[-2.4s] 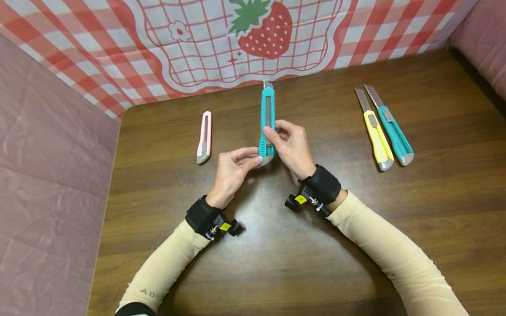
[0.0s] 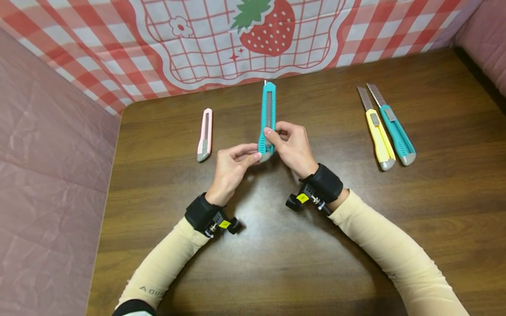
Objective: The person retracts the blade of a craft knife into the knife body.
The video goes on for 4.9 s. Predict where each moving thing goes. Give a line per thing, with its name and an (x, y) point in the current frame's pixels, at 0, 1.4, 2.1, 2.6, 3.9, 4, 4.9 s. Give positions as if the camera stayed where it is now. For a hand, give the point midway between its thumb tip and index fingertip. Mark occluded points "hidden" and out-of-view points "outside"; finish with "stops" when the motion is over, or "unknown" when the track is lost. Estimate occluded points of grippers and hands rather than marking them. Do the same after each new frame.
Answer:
small teal craft knife: (268, 121) (265, 120) (266, 121) (266, 120) (254, 129) (251, 130) (216, 129)
left hand: (265, 150) (263, 148) (263, 149) (263, 149) (255, 146) (252, 143) (216, 124)
right hand: (269, 132) (268, 132) (267, 135) (267, 135) (264, 135) (261, 136) (227, 132)

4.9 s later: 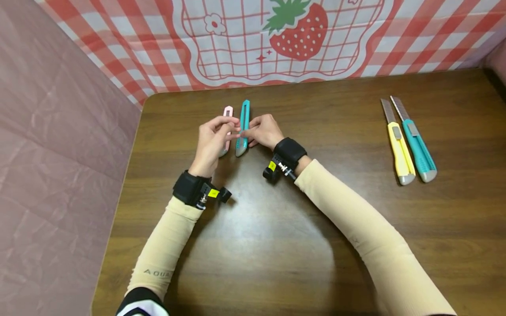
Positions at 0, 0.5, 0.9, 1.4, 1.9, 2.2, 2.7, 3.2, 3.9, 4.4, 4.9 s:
yellow craft knife: (401, 152) (401, 152) (401, 152) (401, 152) (401, 152) (401, 152) (401, 152) (401, 152) (399, 151) (401, 149) (368, 141)
left hand: (241, 123) (239, 122) (239, 122) (240, 122) (245, 125) (257, 132) (271, 143) (275, 148) (277, 149) (278, 150) (281, 152)
right hand: (249, 132) (248, 132) (249, 133) (250, 132) (256, 133) (281, 132) (374, 105) (407, 122) (395, 139) (390, 136) (365, 121)

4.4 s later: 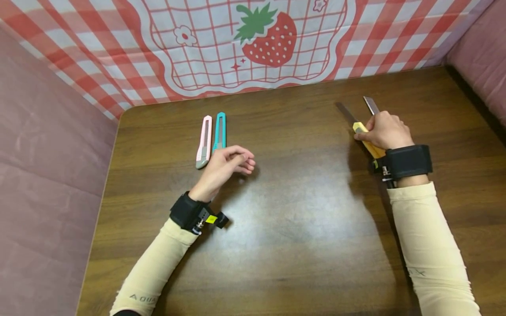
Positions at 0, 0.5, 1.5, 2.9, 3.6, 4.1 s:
yellow craft knife: (373, 147) (340, 142) (291, 159) stops
left hand: (256, 156) (259, 158) (286, 183) stops
right hand: (364, 136) (337, 123) (296, 136) stops

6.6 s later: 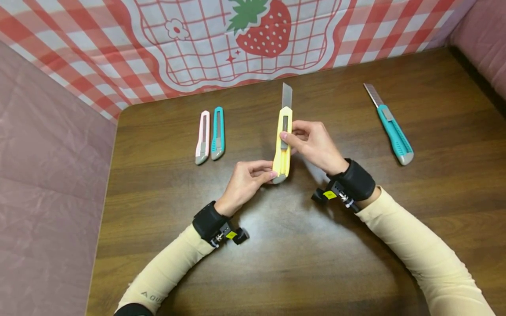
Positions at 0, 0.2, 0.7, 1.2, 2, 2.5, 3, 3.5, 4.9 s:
yellow craft knife: (283, 145) (282, 144) (282, 145) (283, 147) (280, 142) (279, 141) (280, 141) (277, 139) (275, 137)
right hand: (284, 137) (283, 139) (284, 142) (285, 144) (281, 141) (281, 142) (280, 143) (278, 142) (277, 145)

